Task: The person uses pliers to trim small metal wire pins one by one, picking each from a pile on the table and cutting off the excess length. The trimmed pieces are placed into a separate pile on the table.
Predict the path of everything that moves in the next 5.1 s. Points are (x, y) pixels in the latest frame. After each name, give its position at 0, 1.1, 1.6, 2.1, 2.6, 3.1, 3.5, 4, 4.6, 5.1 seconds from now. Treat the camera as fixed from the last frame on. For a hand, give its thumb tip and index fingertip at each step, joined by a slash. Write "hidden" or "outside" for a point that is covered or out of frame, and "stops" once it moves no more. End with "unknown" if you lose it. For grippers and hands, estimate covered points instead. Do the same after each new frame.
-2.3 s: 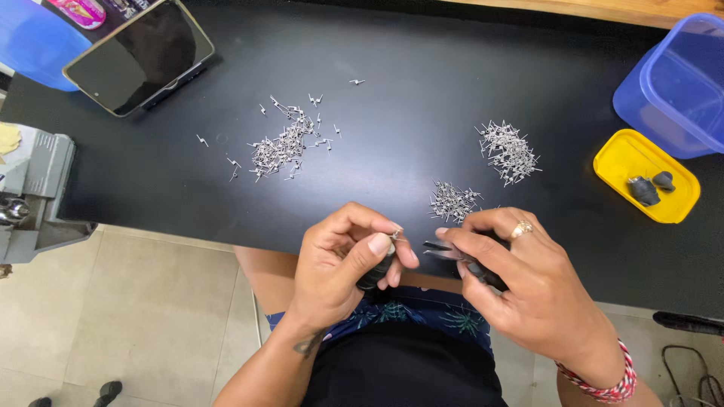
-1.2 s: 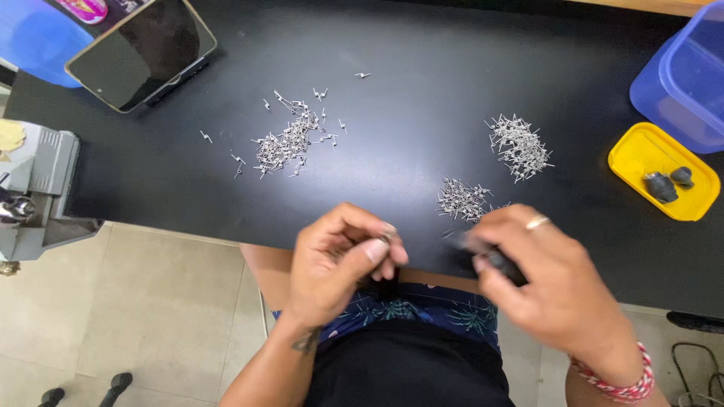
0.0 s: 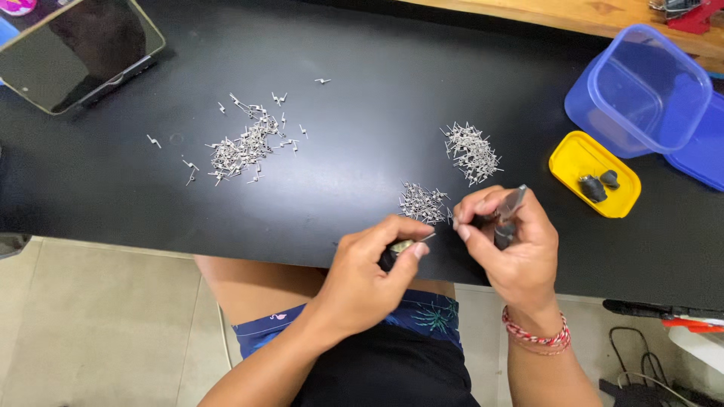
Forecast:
black-handled pliers: (506, 220) (425, 238) (421, 239) (418, 253) (424, 254) (437, 253) (420, 257) (429, 282) (431, 280) (506, 218)
black-handled brass-tipped tool: (394, 252) (358, 256) (357, 258) (347, 258) (357, 272) (348, 270) (333, 263) (311, 288) (299, 293) (194, 188)
small metal wire pin: (452, 220) (377, 216) (377, 218) (374, 231) (378, 234) (367, 231) (377, 248) (361, 293) (348, 293) hidden
left hand: (422, 248)/(428, 232) (367, 223)/(373, 218) (366, 226)/(370, 221) (363, 222)/(367, 235) (377, 247)/(358, 248) (367, 239)/(364, 207) (370, 250)/(370, 246) (354, 287)/(357, 281) (341, 289)/(339, 282) (224, 161)/(215, 163)
right hand: (461, 225)/(483, 216) (428, 245)/(404, 223) (419, 243)/(397, 222) (416, 258)/(395, 237) (422, 258)/(398, 241) (435, 256)/(411, 230) (422, 254)/(399, 233) (422, 279)/(403, 258) (432, 277)/(413, 254) (494, 222)/(492, 212)

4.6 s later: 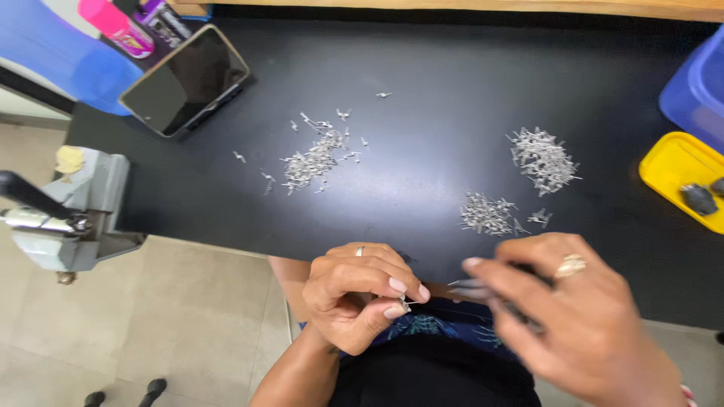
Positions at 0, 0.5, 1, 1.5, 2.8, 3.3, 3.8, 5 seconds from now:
black-handled pliers: (493, 295) (583, 232) (570, 227) (603, 243) (502, 257) (498, 264) (496, 267) (492, 279)
black-handled brass-tipped tool: (360, 298) (271, 198) (408, 239) (467, 271) (429, 279) (414, 254) (416, 265) (403, 275)
small metal wire pin: hidden hidden hidden (533, 243) (454, 234) (443, 235) (448, 242) (441, 267)
left hand: (399, 298)/(397, 291) (296, 174)/(288, 176) (420, 247)/(427, 224) (500, 270)/(506, 254) (449, 246)/(469, 229) (449, 253)/(434, 232) (447, 257)/(441, 242) (436, 269)/(436, 267)
right hand: (494, 292)/(473, 267) (569, 236)/(567, 225) (566, 226)/(561, 220) (541, 248)/(572, 238) (496, 260)/(476, 246) (490, 270)/(474, 244) (490, 272)/(476, 248) (488, 274)/(469, 255)

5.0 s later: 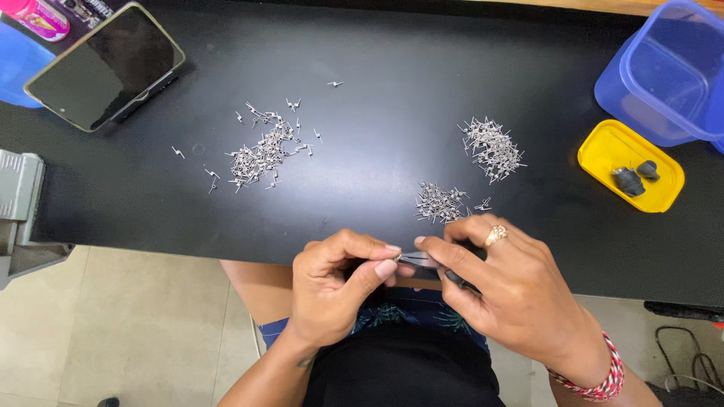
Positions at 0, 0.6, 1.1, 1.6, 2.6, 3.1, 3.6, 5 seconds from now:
black-handled pliers: (447, 267) (442, 294) (547, 217) (493, 222) (510, 224) (482, 247) (458, 242) (464, 261)
black-handled brass-tipped tool: (360, 269) (338, 295) (239, 210) (295, 224) (403, 252) (393, 260) (389, 265) (378, 268)
small metal wire pin: (397, 258) (382, 298) hidden hidden hidden hidden hidden hidden
small metal wire pin: hidden hidden hidden hidden (451, 234) (413, 217) (412, 219) (408, 243)
left hand: (392, 261)/(392, 259) (375, 292)/(376, 287) (275, 181)/(262, 177) (316, 207)/(318, 198) (440, 240)/(441, 238) (407, 224)/(411, 220) (405, 226)/(406, 225) (404, 252)/(402, 245)
right hand: (442, 262)/(423, 244) (432, 287)/(418, 265) (533, 220)/(532, 215) (494, 217)/(483, 212) (462, 232)/(483, 228) (463, 247)/(456, 234) (459, 243)/(437, 221) (465, 259)/(440, 236)

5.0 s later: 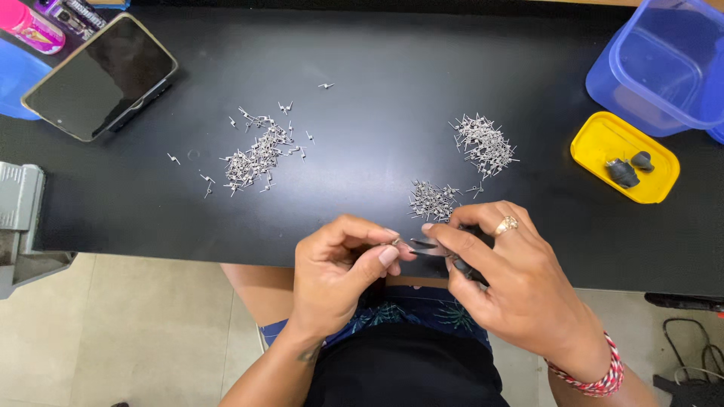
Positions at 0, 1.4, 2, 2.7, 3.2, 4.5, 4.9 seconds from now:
black-handled pliers: (452, 256) (486, 196) (503, 225) (460, 251) (456, 247) (460, 252) (461, 262)
black-handled brass-tipped tool: (368, 266) (288, 211) (405, 256) (386, 264) (383, 252) (377, 261) (386, 291)
small metal wire pin: hidden hidden (450, 241) (410, 226) (415, 227) (415, 230) (417, 249)
left hand: (393, 249)/(391, 242) (295, 208)/(291, 194) (438, 247)/(444, 245) (402, 228)/(412, 226) (406, 230)/(410, 231) (404, 240)/(405, 228) (410, 261)/(401, 261)
right hand: (454, 254)/(428, 232) (487, 197)/(479, 182) (459, 239)/(478, 232) (450, 267)/(429, 241) (460, 240)/(449, 233) (453, 257)/(440, 237) (458, 262)/(438, 256)

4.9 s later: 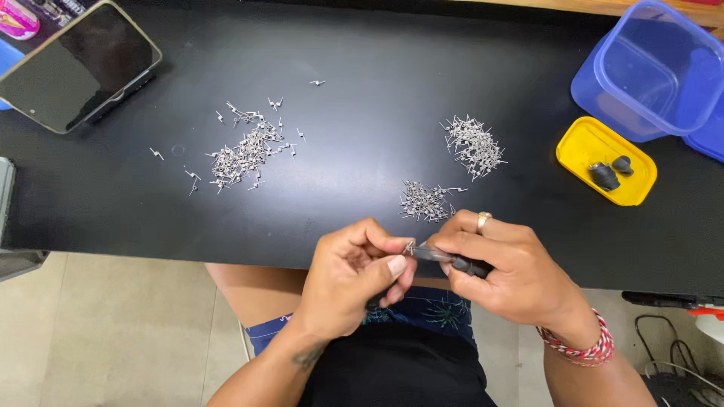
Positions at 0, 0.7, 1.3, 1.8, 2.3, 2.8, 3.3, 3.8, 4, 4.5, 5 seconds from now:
black-handled pliers: (452, 260) (458, 251) (444, 266) (448, 266) (446, 256) (423, 266) (487, 218) (503, 215) (489, 228) (454, 244) (430, 238)
black-handled brass-tipped tool: (379, 288) (374, 252) (374, 274) (377, 289) (359, 282) (331, 270) (211, 189) (348, 238) (389, 258) (361, 258) (361, 265)
small metal wire pin: (409, 246) (401, 235) (400, 247) (401, 250) (385, 239) (376, 257) hidden hidden hidden hidden hidden
small metal wire pin: hidden hidden hidden hidden hidden hidden hidden (459, 214) (431, 243) (382, 215) (384, 219)
left hand: (402, 259)/(394, 258) (395, 248)/(398, 244) (391, 240)/(393, 249) (397, 260)/(384, 263) (379, 246)/(375, 213) (370, 259)/(370, 256) (236, 155)/(222, 176) (374, 232)/(384, 218) (418, 251)/(422, 246) (373, 223)/(379, 220) (375, 228)/(385, 217)
right hand: (449, 260)/(430, 254) (450, 253)/(432, 231) (443, 267)/(422, 250) (444, 267)/(425, 246) (444, 256)/(423, 237) (425, 261)/(396, 247) (477, 220)/(472, 214) (467, 213)/(475, 214) (447, 243)/(466, 231) (436, 247)/(430, 231) (432, 239)/(409, 222)

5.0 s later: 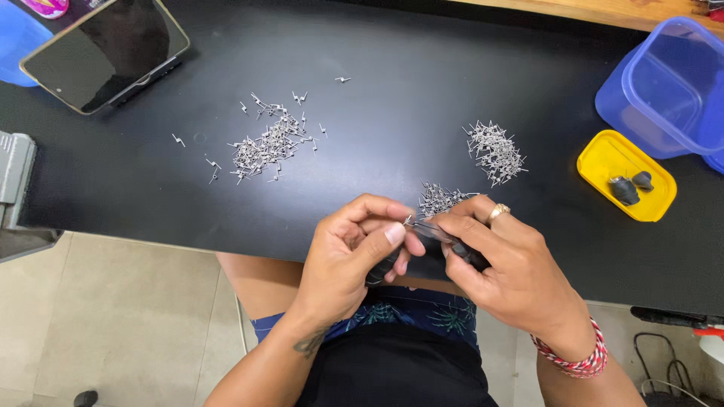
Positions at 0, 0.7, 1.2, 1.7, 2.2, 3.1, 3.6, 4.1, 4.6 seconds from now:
black-handled pliers: (454, 242) (455, 255) (457, 261) (454, 259) (466, 265) (504, 214) (480, 243) (451, 242) (451, 249)
black-handled brass-tipped tool: (384, 265) (379, 251) (388, 273) (371, 269) (332, 270) (387, 244) (405, 252) (382, 260) (372, 240)
small metal wire pin: (408, 220) (411, 232) (410, 241) (407, 244) (381, 267) hidden hidden hidden hidden
small metal wire pin: hidden hidden hidden hidden hidden (468, 215) (439, 239) (404, 217) (404, 220)
left hand: (400, 228)/(410, 219) (414, 250)/(402, 230) (401, 246)/(402, 244) (398, 250)/(398, 244) (376, 264)/(374, 267) (415, 240)/(423, 229) (430, 246)/(425, 232) (396, 223)/(399, 222) (400, 232)/(404, 216)
right hand: (455, 244)/(433, 225) (454, 261)/(438, 239) (455, 263)/(433, 244) (451, 255)/(432, 234) (461, 266)/(449, 246) (471, 216)/(480, 208) (445, 242)/(455, 234) (454, 247)/(430, 222) (448, 257)/(435, 229)

